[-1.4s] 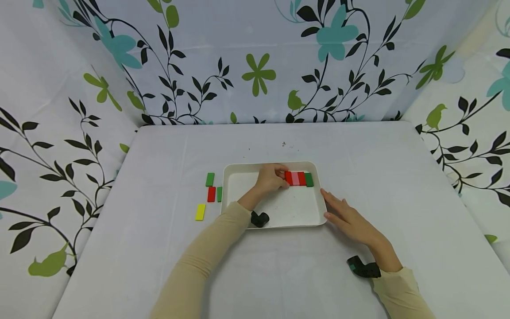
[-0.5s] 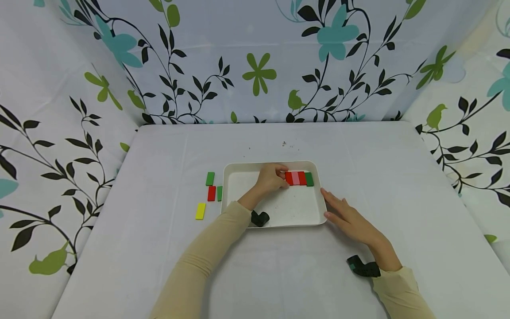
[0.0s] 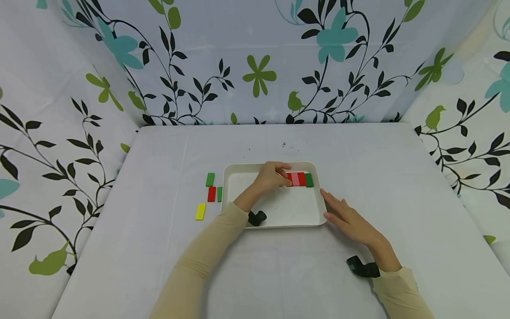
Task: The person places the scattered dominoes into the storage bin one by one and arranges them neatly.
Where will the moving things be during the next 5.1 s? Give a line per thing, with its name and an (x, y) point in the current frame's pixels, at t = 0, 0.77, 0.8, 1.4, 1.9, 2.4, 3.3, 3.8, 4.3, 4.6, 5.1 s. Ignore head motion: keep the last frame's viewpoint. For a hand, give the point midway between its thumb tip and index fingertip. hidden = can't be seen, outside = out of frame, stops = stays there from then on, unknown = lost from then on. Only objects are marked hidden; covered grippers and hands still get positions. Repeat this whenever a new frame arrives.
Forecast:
green domino: (210, 180) (210, 180) (210, 180) (210, 180) (210, 180) (210, 180) (211, 179) (207, 176) (202, 162) (212, 151) (247, 150)
left hand: (287, 175) (229, 150) (226, 150) (197, 164) (202, 174) (204, 178) (205, 180) (202, 176) (198, 161) (208, 151) (242, 151)

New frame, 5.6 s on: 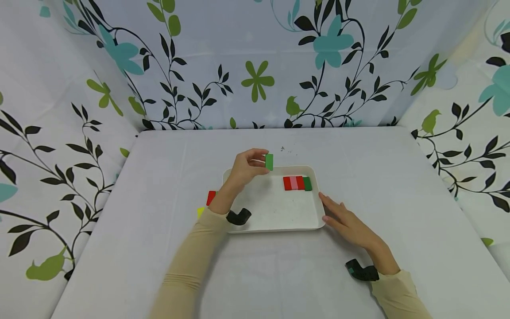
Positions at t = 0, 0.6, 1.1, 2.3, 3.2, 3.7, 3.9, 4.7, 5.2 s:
green domino: (269, 161) (278, 175) (280, 180) stops
left hand: (264, 162) (274, 175) (275, 180) (276, 182) (276, 183) (276, 183) (276, 183) (245, 159) (192, 181)

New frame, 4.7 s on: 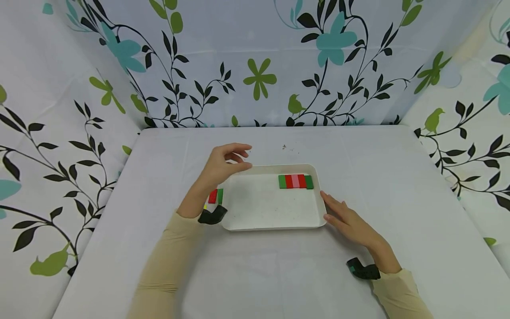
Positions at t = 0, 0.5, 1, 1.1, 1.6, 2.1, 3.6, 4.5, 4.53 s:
yellow domino: (203, 213) (203, 213) (203, 213) (203, 213) (203, 213) (203, 213) (195, 198) (252, 159) (255, 159)
left hand: (247, 157) (194, 179) (191, 201) (193, 204) (198, 209) (198, 212) (192, 199) (247, 159) (250, 159)

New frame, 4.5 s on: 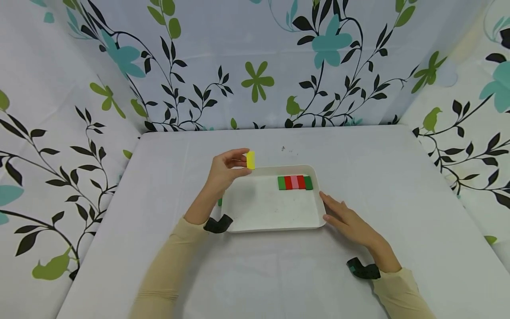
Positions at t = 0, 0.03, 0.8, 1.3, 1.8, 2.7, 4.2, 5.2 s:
yellow domino: (250, 160) (253, 160) (273, 173) (274, 179) stops
left hand: (245, 161) (248, 161) (268, 174) (269, 179) (269, 181) (270, 182) (271, 179) (204, 171)

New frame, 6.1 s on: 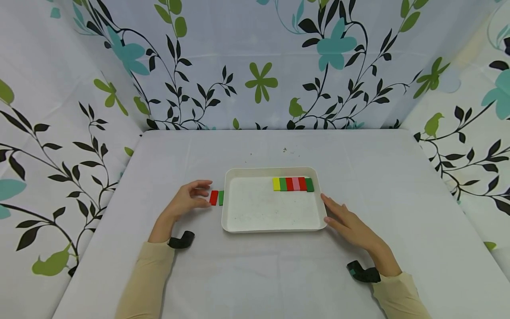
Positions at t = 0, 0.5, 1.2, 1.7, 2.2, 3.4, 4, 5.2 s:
red domino: (214, 198) (214, 198) (214, 197) (210, 192) (207, 177) (265, 171) (269, 179) (270, 183)
left hand: (207, 193) (208, 196) (209, 197) (206, 193) (204, 177) (260, 171) (264, 178) (266, 183)

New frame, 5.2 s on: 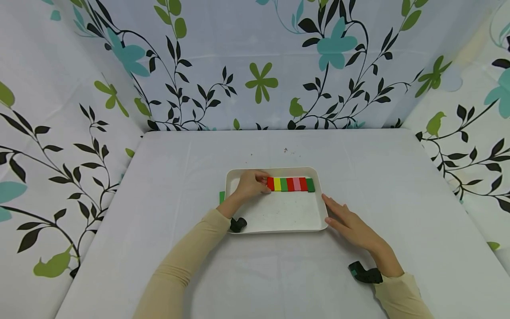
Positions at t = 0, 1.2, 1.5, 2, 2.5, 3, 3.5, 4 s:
left hand: (266, 184) (266, 184) (266, 183) (267, 169) (225, 159) (210, 178) (214, 191) (217, 195)

